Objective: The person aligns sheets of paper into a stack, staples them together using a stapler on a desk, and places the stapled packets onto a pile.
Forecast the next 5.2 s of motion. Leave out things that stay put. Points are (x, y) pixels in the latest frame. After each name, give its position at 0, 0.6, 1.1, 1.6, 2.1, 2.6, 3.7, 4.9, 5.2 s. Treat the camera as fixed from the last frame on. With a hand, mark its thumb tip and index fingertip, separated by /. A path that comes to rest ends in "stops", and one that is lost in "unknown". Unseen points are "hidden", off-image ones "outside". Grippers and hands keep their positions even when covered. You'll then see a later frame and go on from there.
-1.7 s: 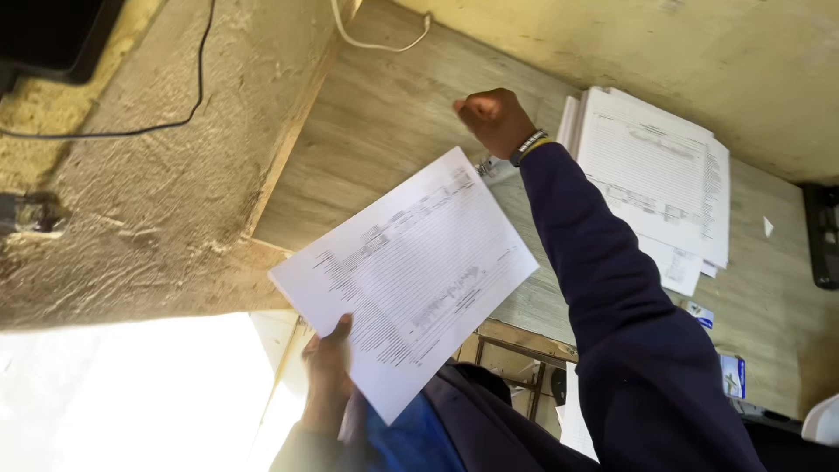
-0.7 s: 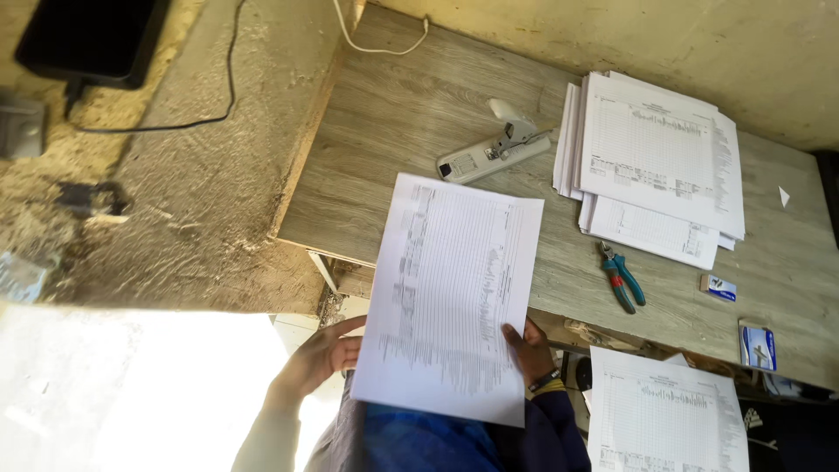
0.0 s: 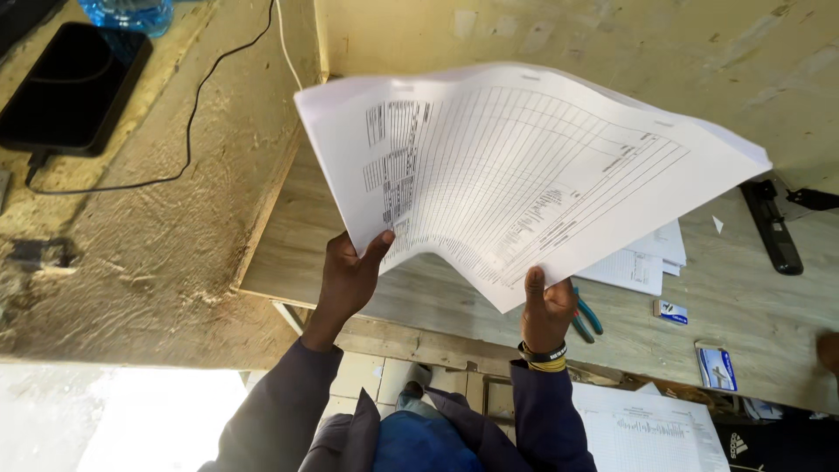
stapled packet of printed forms: (492, 177) (507, 231) (504, 228) (371, 251) (427, 307) (481, 235) (516, 217) (511, 231) (510, 231)
left hand: (392, 240)/(387, 259) (444, 187)/(433, 171) (428, 189)/(420, 179) (361, 113)/(389, 111) (492, 200)/(499, 218) (361, 247)/(385, 201) (450, 177)/(441, 167) (445, 197)/(439, 183) (434, 219)/(428, 205)
right hand: (536, 278)/(534, 272) (548, 264)/(555, 250) (545, 263)/(548, 294) (378, 367)/(382, 325) (492, 277)/(523, 183) (558, 237)/(555, 228) (570, 246)/(574, 227) (567, 249)/(574, 230) (560, 254)/(564, 240)

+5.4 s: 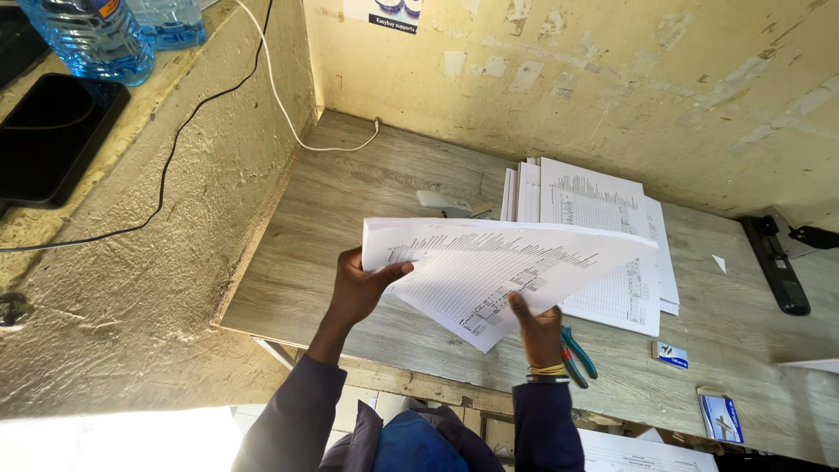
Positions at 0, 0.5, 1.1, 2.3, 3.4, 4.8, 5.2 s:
stapled packet of printed forms: (492, 273) (487, 269) (470, 264) (432, 355) outside (685, 416) (685, 416)
white heavy-duty stapler: (452, 208) (452, 208) (452, 208) (452, 208) (452, 208) (445, 233) (433, 198)
teal and red pliers: (575, 355) (575, 355) (575, 355) (575, 355) (575, 355) (567, 332) (618, 345)
left hand: (412, 277)/(406, 264) (394, 280)/(388, 279) (380, 286)/(375, 284) (440, 423)/(445, 406) (434, 390)/(434, 400) (438, 270)/(397, 263) (440, 234)/(396, 231)
right hand: (516, 309)/(520, 300) (507, 327)/(509, 315) (502, 335)/(502, 323) (453, 407)/(445, 411) outside (557, 352)/(576, 335) (619, 366)/(624, 340)

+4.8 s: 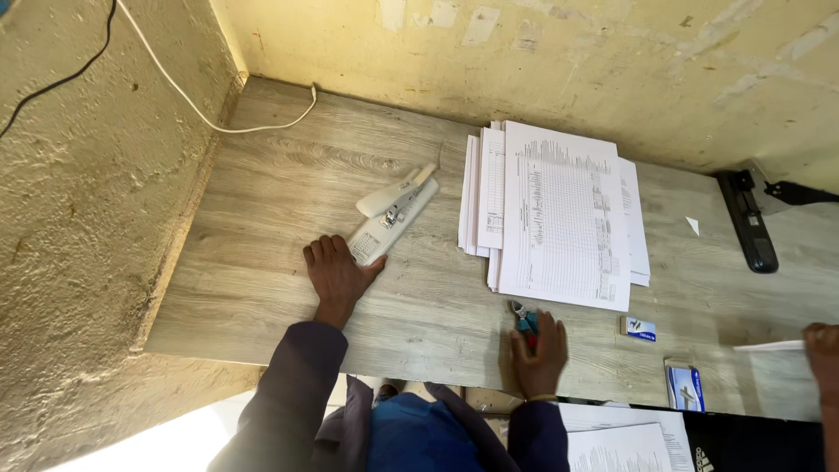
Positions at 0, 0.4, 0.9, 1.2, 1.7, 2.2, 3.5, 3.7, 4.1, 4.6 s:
sheaf of printed forms: (564, 216) (564, 216) (564, 216) (574, 217) (615, 210) (463, 300) (374, 301) (350, 293) (352, 303) (357, 295)
white heavy-duty stapler: (395, 216) (382, 174) (388, 171) (366, 166) stops
teal and red pliers: (526, 325) (581, 327) (601, 345) stops
left hand: (388, 260)/(341, 256) (389, 218)/(339, 218) (387, 226)/(347, 212) (384, 235)/(348, 213) (372, 274)/(361, 253) (289, 260)/(326, 270) (235, 296)/(229, 288) (232, 293)/(226, 279) (242, 303)/(237, 291) (253, 300)/(241, 288)
right hand: (519, 339)/(538, 318) (583, 345)/(589, 318) (560, 313)/(545, 304) (592, 287)/(563, 282) (586, 282)/(596, 279) (521, 412)/(537, 383) (525, 350)/(528, 340) (508, 344)/(508, 331) (501, 335)/(496, 344) (490, 324)/(494, 307)

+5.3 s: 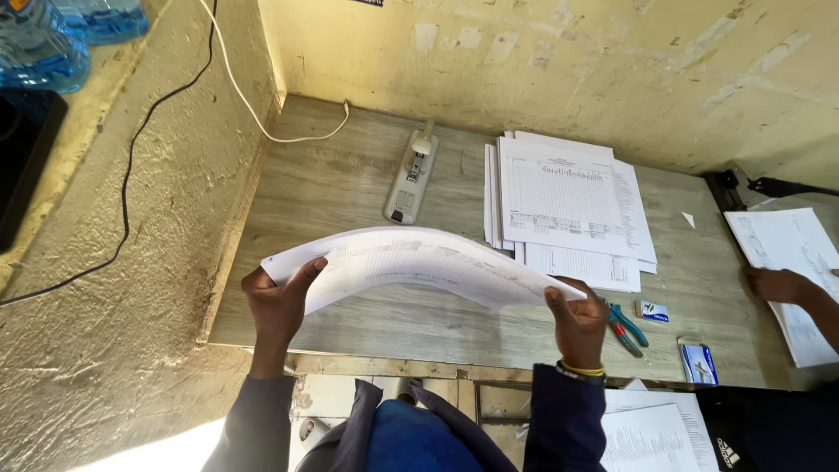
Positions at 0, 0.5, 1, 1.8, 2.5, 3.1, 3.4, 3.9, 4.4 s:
sheaf of printed forms: (419, 262) (402, 266) (435, 252) (479, 259) (472, 232) (453, 246) (455, 244) (462, 221) (479, 250)
left hand: (327, 274)/(313, 268) (337, 268)/(322, 263) (339, 256)/(292, 231) (386, 257)/(379, 245) (375, 240)/(371, 235) (363, 249)/(361, 247) (353, 209)/(359, 218) (370, 225)/(363, 248) (387, 265)/(380, 259)
right hand: (554, 300)/(555, 293) (438, 247)/(439, 244) (547, 237)/(533, 236) (542, 291)/(541, 320) (542, 279)/(544, 290) (513, 292)/(507, 309) (515, 290)/(508, 304) (529, 266)/(520, 287) (515, 292)/(506, 302)

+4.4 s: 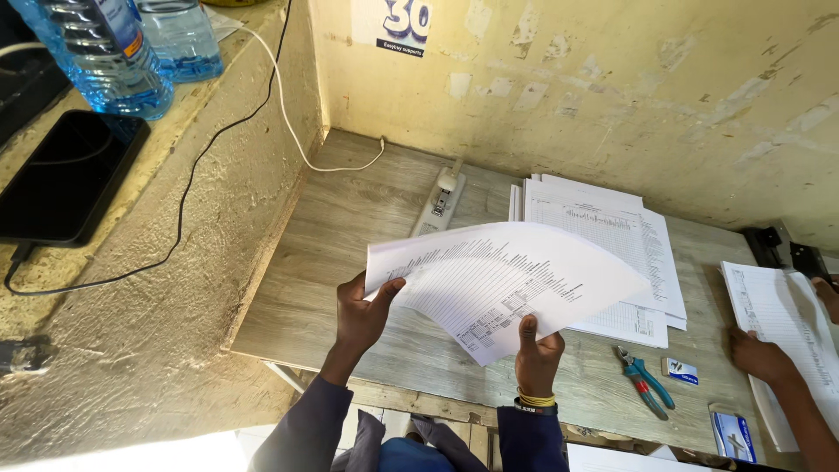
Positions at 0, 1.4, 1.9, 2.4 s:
sheaf of printed forms: (498, 282) (484, 272) (480, 277) (495, 261)
left hand: (407, 286)/(401, 281) (403, 221)/(404, 217) (403, 236)/(395, 242) (405, 250)/(398, 256)
right hand: (533, 328)/(524, 338) (515, 324)/(509, 321) (515, 323)/(509, 319) (528, 312)/(522, 311)

